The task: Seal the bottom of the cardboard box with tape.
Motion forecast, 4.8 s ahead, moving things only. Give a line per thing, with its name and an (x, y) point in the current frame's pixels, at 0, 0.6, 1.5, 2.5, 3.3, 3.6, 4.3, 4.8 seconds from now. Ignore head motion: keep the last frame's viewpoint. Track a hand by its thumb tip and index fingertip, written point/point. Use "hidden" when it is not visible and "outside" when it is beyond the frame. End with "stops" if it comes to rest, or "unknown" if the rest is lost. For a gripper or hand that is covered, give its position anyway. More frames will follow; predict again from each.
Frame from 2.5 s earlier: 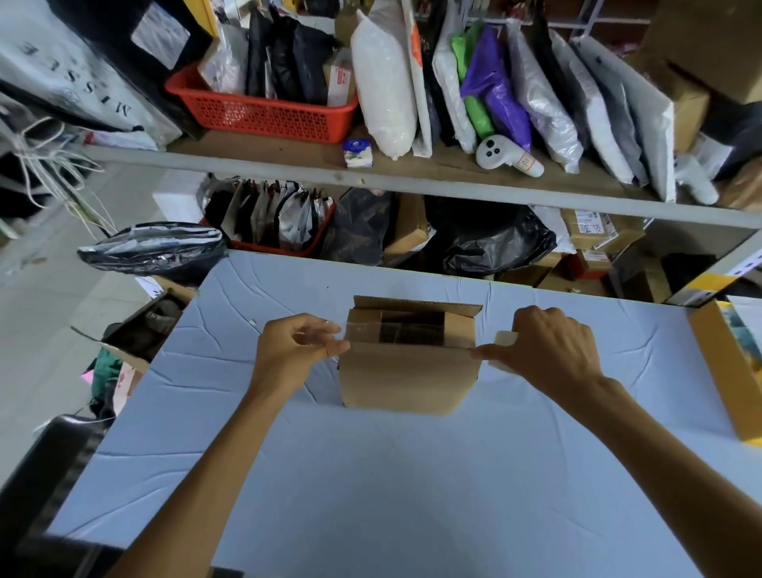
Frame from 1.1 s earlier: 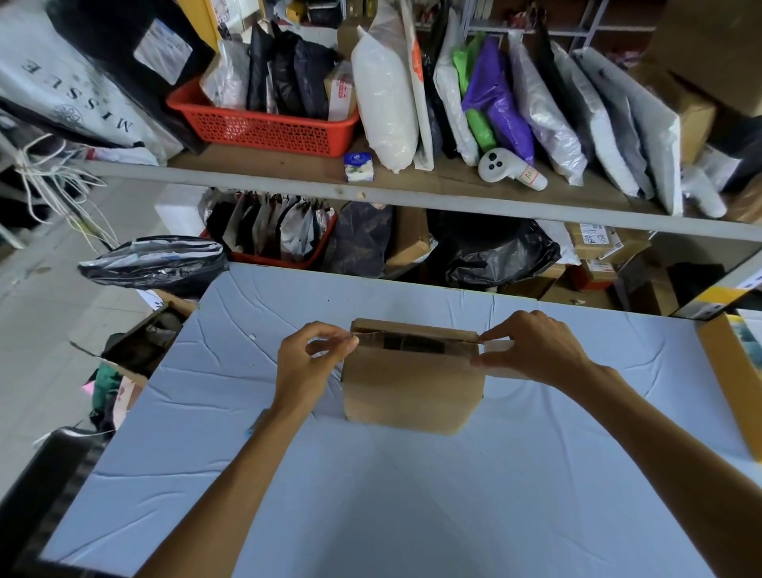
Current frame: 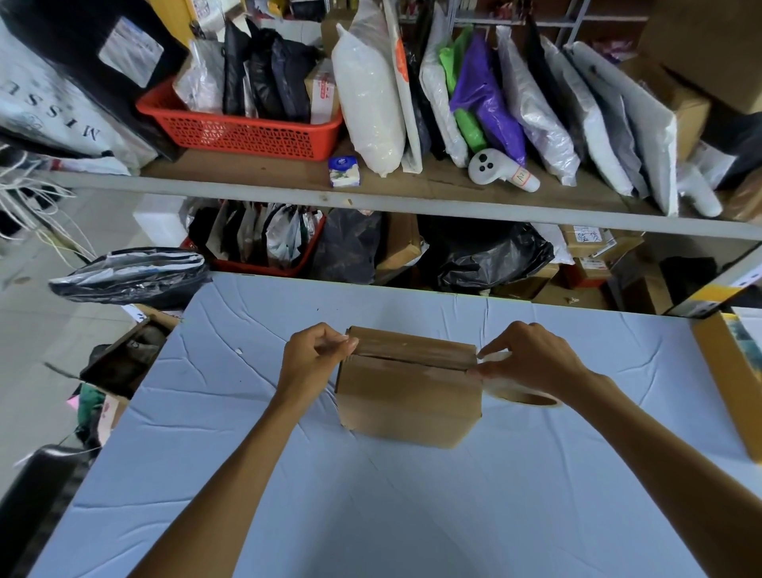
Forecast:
small brown cardboard box: (408, 386) (410, 386) (410, 385) (391, 386) (407, 393) (403, 390) (402, 390) (393, 387)
roll of clear packing tape: (520, 381) (521, 384) (518, 384) (497, 384) (513, 402) (515, 401) (525, 405) (540, 412)
left hand: (354, 337)/(345, 348) (353, 343)/(340, 345) (342, 346)/(327, 348) (350, 341)/(328, 366) (381, 359)/(411, 356) (437, 396)/(458, 377) (445, 411)/(473, 370) (434, 409)/(458, 368)
right hand: (469, 361)/(475, 348) (456, 368)/(494, 352) (455, 370)/(489, 352) (473, 367)/(496, 378) (472, 372)/(497, 370) (476, 373)/(509, 380) (489, 381)/(499, 371) (484, 391)/(537, 387)

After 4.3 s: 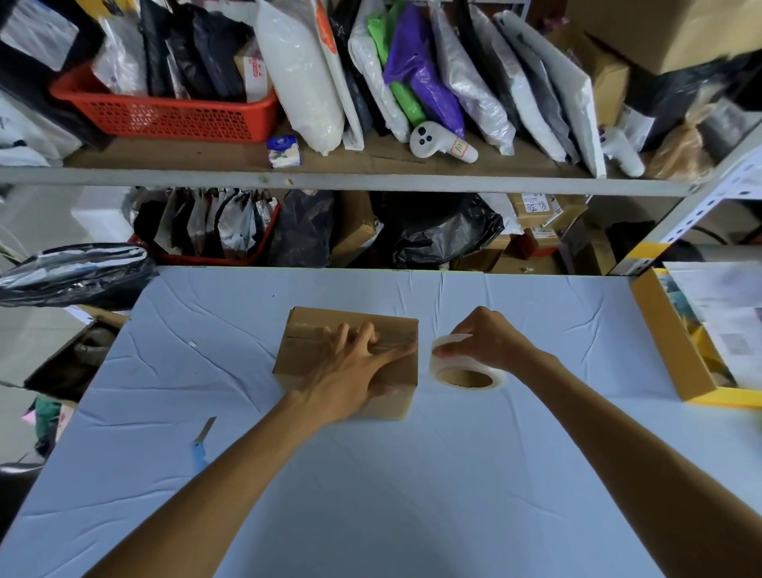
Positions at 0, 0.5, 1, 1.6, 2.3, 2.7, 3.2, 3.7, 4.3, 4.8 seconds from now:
small brown cardboard box: (346, 361) (335, 360) (337, 360) (333, 361) (324, 358) stops
roll of clear packing tape: (467, 365) (479, 369) (474, 375) (453, 387) (464, 381) (466, 396) (468, 389) (460, 400) (456, 401) (452, 401)
left hand: (390, 377)/(414, 335) (380, 377)/(400, 335) (377, 379)/(399, 339) (376, 379)/(394, 334) (366, 377)/(385, 335) (359, 378)/(380, 336) (356, 381)/(379, 339) (361, 379)/(380, 334) (366, 382)/(378, 335) (364, 387)/(367, 329)
right hand: (432, 345)/(444, 336) (427, 355)/(475, 346) (443, 358)/(440, 343) (439, 378)/(440, 369) (439, 363)/(439, 362) (434, 375)/(441, 380) (448, 383)/(469, 394) (442, 379)/(451, 388) (446, 383)/(449, 384) (447, 371)/(450, 377)

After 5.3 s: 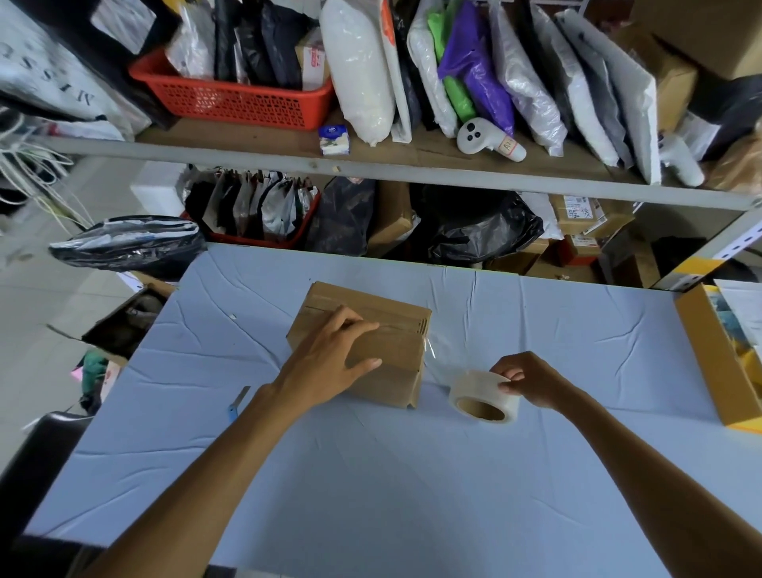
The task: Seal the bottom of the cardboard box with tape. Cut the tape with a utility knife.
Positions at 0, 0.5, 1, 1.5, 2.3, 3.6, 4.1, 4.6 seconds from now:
small brown cardboard box: (361, 342) (368, 342) (381, 346) (382, 345) (380, 344) (380, 344) (384, 340) (391, 339)
roll of clear packing tape: (485, 398) (485, 398) (492, 399) (488, 399) (489, 400) (492, 400) (503, 400) (503, 399)
blue utility knife: (235, 409) (235, 409) (235, 409) (235, 409) (238, 402) (398, 352) (449, 349) (461, 352)
left hand: (382, 356)/(380, 317) (376, 356)/(375, 319) (379, 355)/(380, 318) (369, 351)/(370, 318) (249, 417)/(233, 406) (413, 339)/(399, 367) (455, 342)/(444, 357) (463, 348)/(459, 354)
right hand: (500, 392)/(491, 382) (500, 388)/(492, 381) (488, 383)/(470, 378) (478, 382)/(470, 382) (488, 386)/(480, 379) (479, 383)/(474, 379) (484, 369)/(491, 380) (481, 368)/(488, 380)

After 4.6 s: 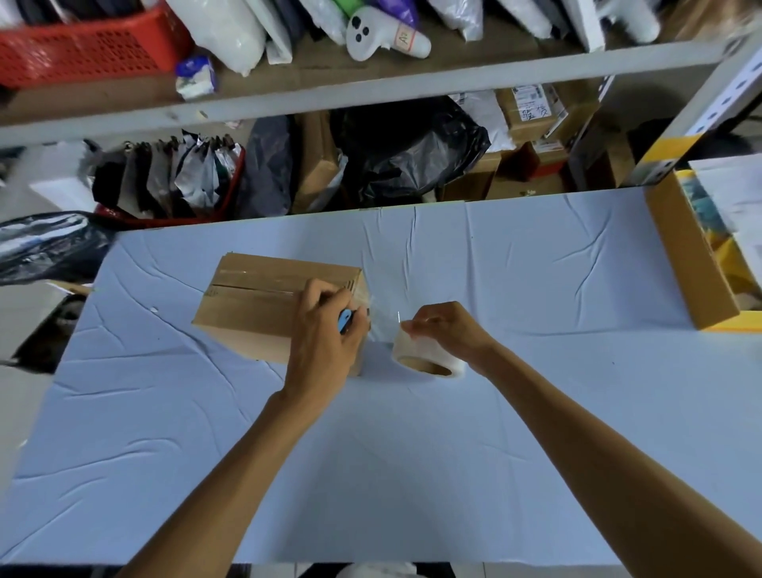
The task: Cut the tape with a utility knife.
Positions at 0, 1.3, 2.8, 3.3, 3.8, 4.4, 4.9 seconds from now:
roll of clear packing tape: (429, 353) (434, 347) (421, 350) (432, 343) (439, 339) (427, 350) (427, 346)
blue utility knife: (348, 316) (324, 317) (335, 308) (345, 314) (333, 302) (320, 299) (319, 301)
left hand: (362, 307)/(352, 317) (345, 305)/(331, 322) (353, 303)/(339, 310) (355, 312)/(347, 312) (351, 295)/(339, 309) (344, 293)/(328, 306) (343, 297)/(330, 304)
right hand: (401, 322)/(410, 334) (402, 316)/(416, 331) (405, 327)/(417, 342) (422, 324)/(433, 337) (430, 323)/(449, 339) (427, 338)/(441, 342) (423, 333)/(443, 336)

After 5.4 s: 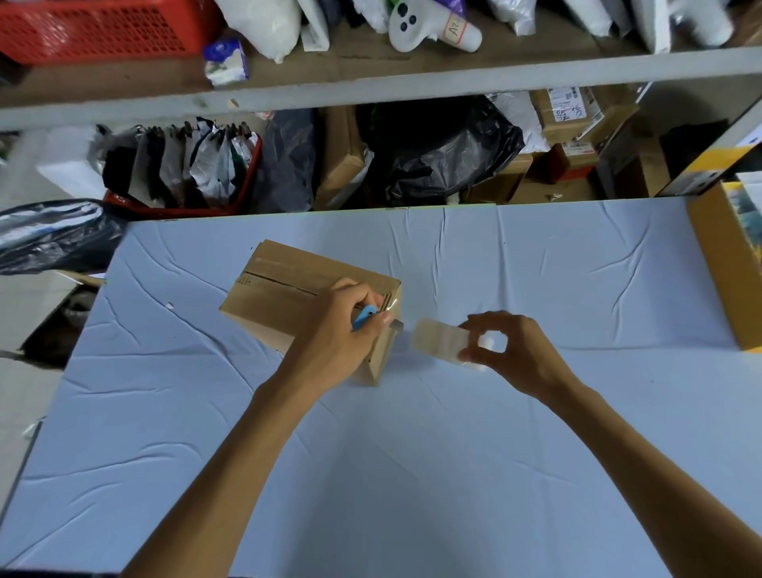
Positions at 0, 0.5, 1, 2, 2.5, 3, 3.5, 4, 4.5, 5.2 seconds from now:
roll of clear packing tape: (452, 344) (474, 361) (473, 359) (465, 351) (461, 354) (473, 363) (468, 339) (450, 317) (462, 339) (440, 352)
blue utility knife: (368, 315) (370, 315) (368, 315) (361, 310) (358, 306) (358, 305) stops
left hand: (388, 308)/(375, 314) (387, 309)/(376, 315) (386, 309)/(375, 318) (380, 305)/(367, 317) (378, 301)/(360, 317) (376, 301)/(353, 317) stops
right hand: (461, 352)/(462, 337) (482, 400)/(483, 391) (476, 399)/(485, 405) (470, 377)/(460, 382) (461, 385)/(455, 380) (466, 367)/(448, 369) (473, 355)/(461, 357) (483, 352)/(487, 337) (475, 380)/(472, 337) (442, 390)/(435, 378)

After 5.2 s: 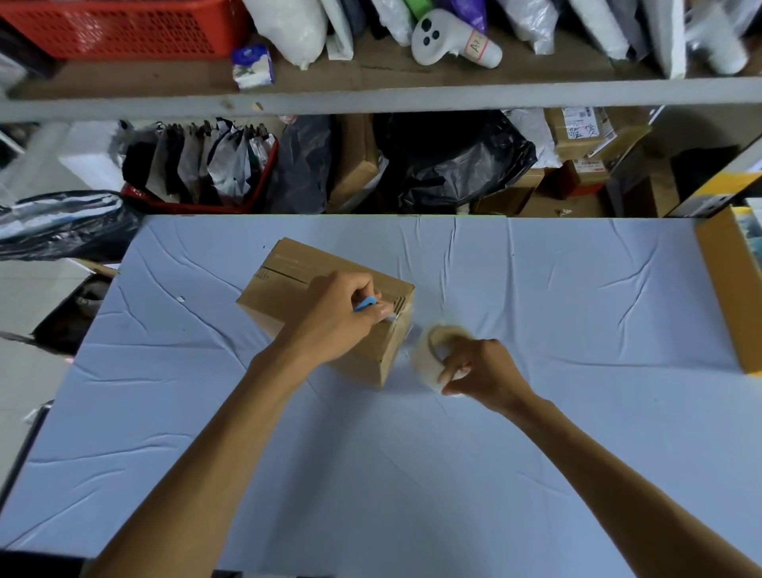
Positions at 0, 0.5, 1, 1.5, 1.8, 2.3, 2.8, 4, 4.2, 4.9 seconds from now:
roll of clear packing tape: (446, 359) (443, 365) (467, 359) (461, 366) stops
blue utility knife: (369, 303) (369, 300) (369, 300) (362, 302) (362, 320) (342, 311) (343, 336) (341, 425) stops
left hand: (389, 306)/(363, 317) (387, 303)/(359, 313) (391, 301)/(362, 313) (381, 299)/(366, 310) (374, 318)/(367, 332) (352, 310)/(350, 316) (356, 335)/(345, 343) (397, 324)/(361, 271) (400, 323)/(363, 266) (372, 293)/(359, 264)
right hand: (447, 396)/(441, 383) (451, 393)/(442, 389) (487, 385)/(439, 344) (435, 332)/(435, 313) (406, 313)/(416, 304) (402, 320)/(414, 304) (390, 308)/(402, 322) (393, 323)/(395, 297) (393, 317)/(395, 294) (394, 299)/(388, 290)

